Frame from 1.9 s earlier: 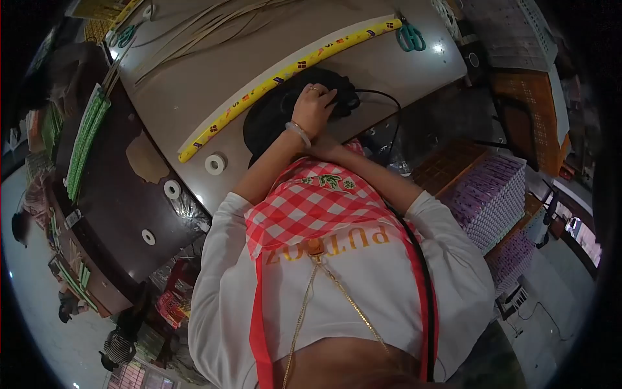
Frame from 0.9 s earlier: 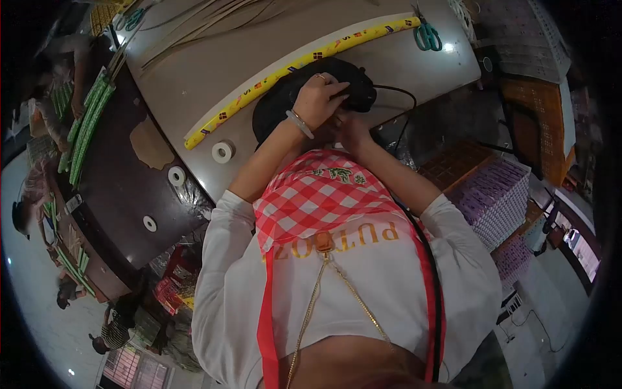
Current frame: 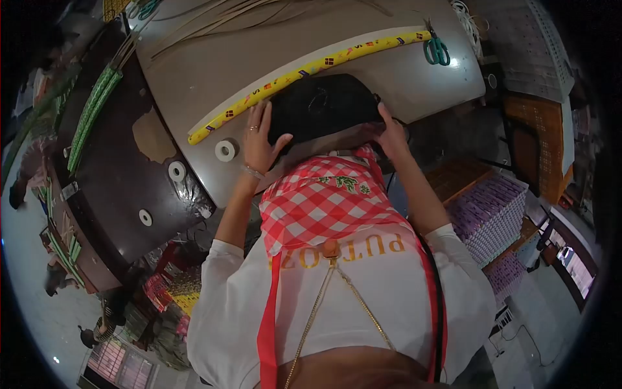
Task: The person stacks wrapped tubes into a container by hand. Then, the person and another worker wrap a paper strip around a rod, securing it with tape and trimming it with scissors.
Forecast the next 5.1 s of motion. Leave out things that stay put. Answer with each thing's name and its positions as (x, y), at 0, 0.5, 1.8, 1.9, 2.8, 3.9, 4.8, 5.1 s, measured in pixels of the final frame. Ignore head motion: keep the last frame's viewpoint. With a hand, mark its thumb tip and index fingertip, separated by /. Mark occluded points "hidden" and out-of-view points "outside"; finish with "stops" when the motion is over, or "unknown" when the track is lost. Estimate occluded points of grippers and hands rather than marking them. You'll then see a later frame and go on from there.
black cap: (321, 107) (318, 107) (295, 124) stops
white tape roll: (225, 150) (225, 150) (223, 147) (220, 147) (219, 135) (239, 135) (266, 162) (272, 168)
left hand: (289, 131)/(270, 103) (288, 144)/(277, 115) (226, 184)/(208, 183) (224, 191)/(205, 189) (209, 184)/(194, 186) (226, 180)/(216, 183) (240, 193)/(233, 188) (244, 199)/(240, 194)
right hand: (383, 109)/(377, 112) (381, 107)/(381, 107) (213, 191)/(201, 179) (216, 188)/(204, 180) (215, 175)/(200, 172) (234, 171)/(225, 163) (254, 181)/(266, 184) (257, 190)/(265, 189)

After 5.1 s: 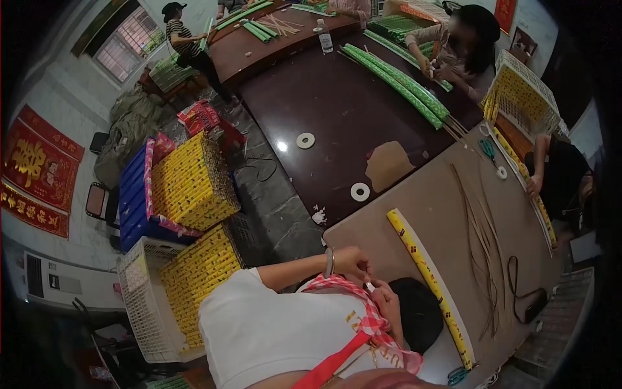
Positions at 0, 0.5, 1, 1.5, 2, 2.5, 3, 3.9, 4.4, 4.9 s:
white tape roll: (371, 288) (374, 287) (394, 297) (419, 278) (423, 246) (419, 242) stops
yellow patterned paper-wrapped tube: (436, 287) (436, 287) (436, 287) (436, 287) (436, 287) (431, 279) stops
left hand: (366, 281)/(368, 275) (368, 281)/(367, 279) (377, 277)/(378, 277) (395, 251)/(394, 246) (398, 211)/(396, 208) (397, 211)/(393, 208) (394, 210)/(391, 208) (393, 210)/(390, 208) (393, 211)/(390, 207) (392, 212)/(386, 198)
right hand: (375, 292)/(372, 295) (377, 295)/(378, 297) (393, 298)/(394, 301) (420, 276)/(419, 278) (419, 238)/(421, 244) stops

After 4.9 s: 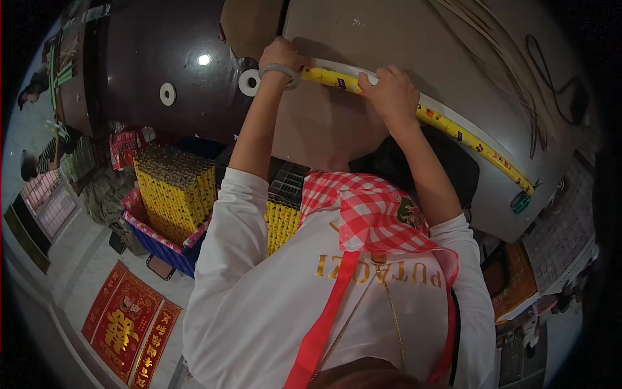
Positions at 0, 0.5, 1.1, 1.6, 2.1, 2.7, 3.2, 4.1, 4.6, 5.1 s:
white tape roll: (373, 79) (405, 92) (434, 104) (430, 101) (428, 100) (424, 95) stops
yellow patterned paper-wrapped tube: (426, 115) (427, 114) (432, 116) (430, 116) (429, 116) (430, 116) (430, 112) (441, 117) (451, 118) (449, 120)
left hand: (311, 63)/(290, 50) (310, 64)/(294, 59) (312, 62)/(296, 63) (312, 62)/(296, 60) (310, 63)/(291, 56) (310, 62)/(293, 55) (309, 62)/(286, 45) (307, 57)/(301, 47) (348, 69)/(351, 55) (345, 71)/(347, 52)
right hand: (366, 77)/(380, 79) (388, 86)/(408, 90) (424, 98)/(437, 104) (422, 98)/(435, 100) (420, 96)/(434, 96) stops

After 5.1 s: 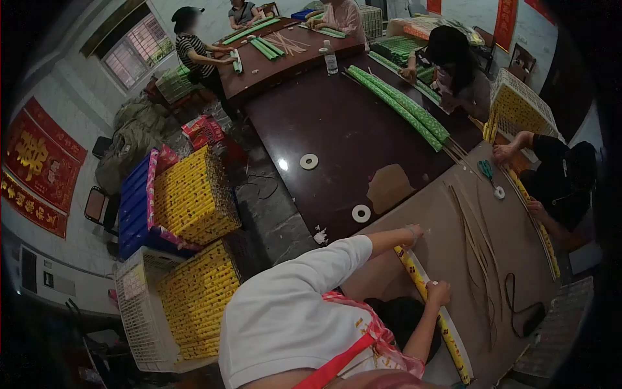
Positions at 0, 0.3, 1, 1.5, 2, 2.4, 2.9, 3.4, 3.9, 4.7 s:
white tape roll: (432, 284) (432, 283) (434, 284) (434, 284) (433, 284) (432, 285) (431, 285) (434, 288) (451, 321) (457, 342)
yellow patterned paper-wrapped tube: (436, 307) (436, 305) (436, 304) (439, 306) (433, 302) (430, 300) (427, 299) (429, 299) (433, 304) (436, 316)
left hand: (403, 250)/(410, 242) (406, 248)/(412, 243) (408, 251)/(411, 242) (405, 247)/(409, 238) (405, 244)/(407, 237) (400, 234)/(402, 228) (427, 275)/(425, 270) (427, 275)/(425, 269) (426, 276)/(424, 269) (415, 274)/(442, 296)
right hand: (431, 285)/(436, 287) (431, 284)/(437, 288) (431, 284)/(437, 288) (431, 283)/(437, 287) (430, 284)/(435, 287) (429, 283)/(433, 288) (428, 283)/(434, 288) (430, 284)/(436, 291) (449, 312)/(449, 320) (456, 336)/(459, 342)

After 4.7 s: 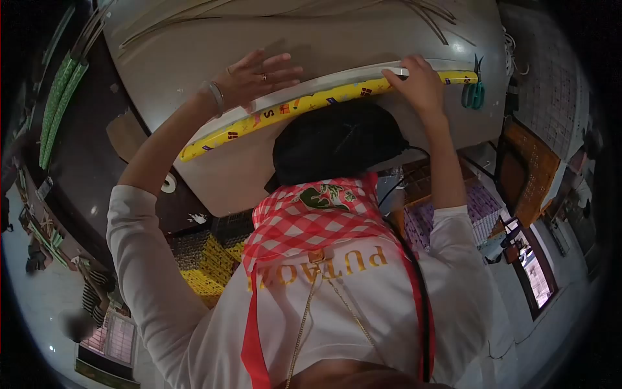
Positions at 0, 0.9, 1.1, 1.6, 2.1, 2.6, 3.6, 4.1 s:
white tape roll: (399, 72) (391, 68) (390, 67) (386, 65) (386, 65) (463, 72) (473, 68) (469, 67)
yellow patterned paper-wrapped tube: (328, 98) (329, 97) (332, 96) (353, 89) (360, 90) (381, 85) (386, 84) (381, 85)
left hand: (245, 116)/(296, 80) (246, 113)/(299, 89) (245, 117)/(299, 89) (332, 77)/(341, 68) (349, 78)/(359, 73) (345, 82)/(364, 71) (358, 73)/(380, 72) (354, 72)/(383, 73)
right hand: (387, 72)/(403, 66) (383, 69)/(397, 65) (383, 70)/(396, 65) (382, 69)/(391, 63) (382, 72)/(392, 62) (455, 76)/(456, 71) (466, 66)/(474, 64) (463, 66)/(472, 63)

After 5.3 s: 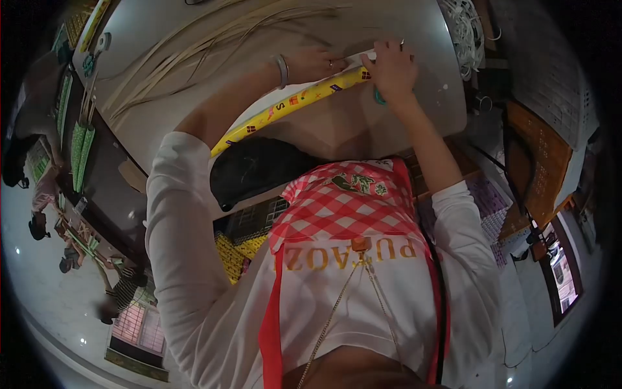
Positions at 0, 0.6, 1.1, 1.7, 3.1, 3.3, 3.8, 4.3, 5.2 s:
white tape roll: (371, 55) (383, 46) (383, 46) (383, 46) (383, 46) (383, 46) (383, 46) (376, 36) hidden
teal-handled scissors: (380, 89) (396, 80) (399, 106) (407, 84) (397, 76) (394, 77) (390, 74) (390, 73) (390, 79)
yellow patterned paper-wrapped tube: (270, 115) (278, 114) (270, 119) (270, 117) (259, 121) (260, 119) (256, 121) (268, 121) (268, 121)
left hand: (324, 75)/(344, 67) (323, 70)/(346, 67) (320, 67)/(357, 61) (321, 69)/(360, 61) (328, 68)/(359, 63) (326, 70)/(361, 61) (336, 65)/(361, 61) (368, 39)/(362, 26) (379, 38)/(382, 31)
right hand: (366, 57)/(380, 48) (391, 96)/(410, 82) (392, 119)/(406, 98) (405, 94)/(417, 76) (392, 80)/(403, 73) (389, 84)/(402, 74) (383, 80)/(400, 71) (385, 78)/(400, 75) (384, 84)/(395, 79)

